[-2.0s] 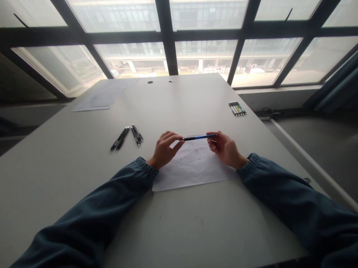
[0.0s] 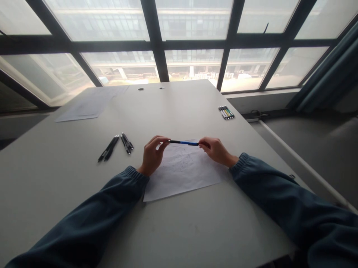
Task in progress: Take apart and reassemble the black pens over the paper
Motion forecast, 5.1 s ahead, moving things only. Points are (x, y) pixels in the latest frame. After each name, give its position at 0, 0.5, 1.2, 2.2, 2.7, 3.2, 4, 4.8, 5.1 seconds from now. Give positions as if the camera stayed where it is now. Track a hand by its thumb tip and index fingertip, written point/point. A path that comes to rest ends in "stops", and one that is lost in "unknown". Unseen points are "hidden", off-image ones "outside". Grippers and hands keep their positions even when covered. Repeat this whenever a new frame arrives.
blue pen with black grip: (187, 143) (216, 122) (219, 123) (218, 115) stops
left hand: (169, 142)/(170, 141) (169, 141)/(164, 129) (167, 141)/(167, 131) (168, 140)/(167, 130) (168, 140)/(168, 130) (169, 141)/(170, 132) (171, 141)/(173, 136) stops
right hand: (199, 145)/(198, 147) (226, 126)/(224, 127) (226, 130)/(226, 132) (223, 121)/(223, 122) (223, 120)/(223, 120) (224, 120)/(224, 120) (224, 119)/(224, 120) (224, 120)/(224, 122) (212, 128)/(210, 126)

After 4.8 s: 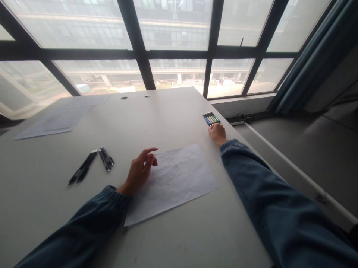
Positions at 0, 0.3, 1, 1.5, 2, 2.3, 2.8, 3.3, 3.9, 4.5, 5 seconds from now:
black pen: (108, 156) (108, 156) (108, 156) (108, 156) (108, 156) (107, 164) (117, 153) (142, 155) (169, 156) stops
left hand: (154, 155)/(157, 150) (153, 155)/(157, 150) (157, 160)/(162, 163) (141, 152)/(142, 152) (109, 155)/(105, 158) (109, 157)/(101, 158) (122, 150)/(120, 153) (153, 154)/(153, 155) (157, 162)/(156, 157) (153, 162)/(152, 158) (153, 163)/(153, 160)
right hand: (212, 127)/(212, 129) (200, 136)/(198, 134) (189, 158)/(186, 159) (185, 157)/(185, 158) (186, 156)/(185, 159) (185, 157)/(185, 160) (186, 156)/(186, 159) (182, 158)/(179, 157) (183, 154)/(182, 151) (185, 155)/(187, 152) (186, 153)/(188, 151)

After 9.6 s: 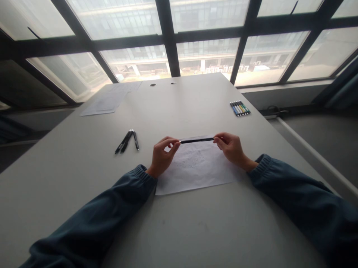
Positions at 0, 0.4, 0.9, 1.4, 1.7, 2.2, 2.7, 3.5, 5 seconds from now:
left hand: (180, 143)/(180, 143) (180, 144)/(180, 144) (180, 143)/(180, 145) (179, 143)/(179, 146) (179, 143)/(179, 147) (179, 143)/(179, 147) (179, 143)/(180, 148) stops

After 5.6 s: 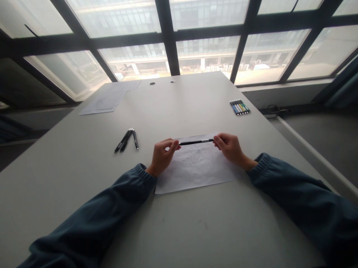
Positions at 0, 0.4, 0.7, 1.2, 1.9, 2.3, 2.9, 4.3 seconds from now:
left hand: (179, 141)/(180, 150) (181, 143)/(181, 145) (182, 144)/(182, 139) (184, 146)/(185, 144) (183, 146)/(180, 153) (186, 149)/(185, 139) (183, 146)/(183, 144) (184, 146)/(184, 144)
right hand: (214, 137)/(215, 146) (212, 138)/(213, 142) (210, 140)/(209, 138) (212, 137)/(213, 145) (210, 141)/(209, 142) stops

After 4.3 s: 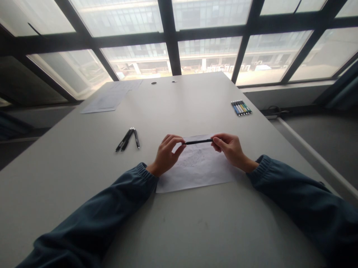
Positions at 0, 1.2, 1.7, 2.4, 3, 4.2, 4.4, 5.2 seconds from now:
black pen: (200, 141) (199, 141) (201, 142) (204, 144) (204, 144) (212, 139) stops
left hand: (185, 146)/(185, 144) (186, 147)/(185, 141) (184, 146)/(186, 141) (186, 146)/(187, 145) (187, 147)/(189, 145) (189, 151)/(191, 150) (190, 153)/(192, 151) (185, 148)/(185, 148)

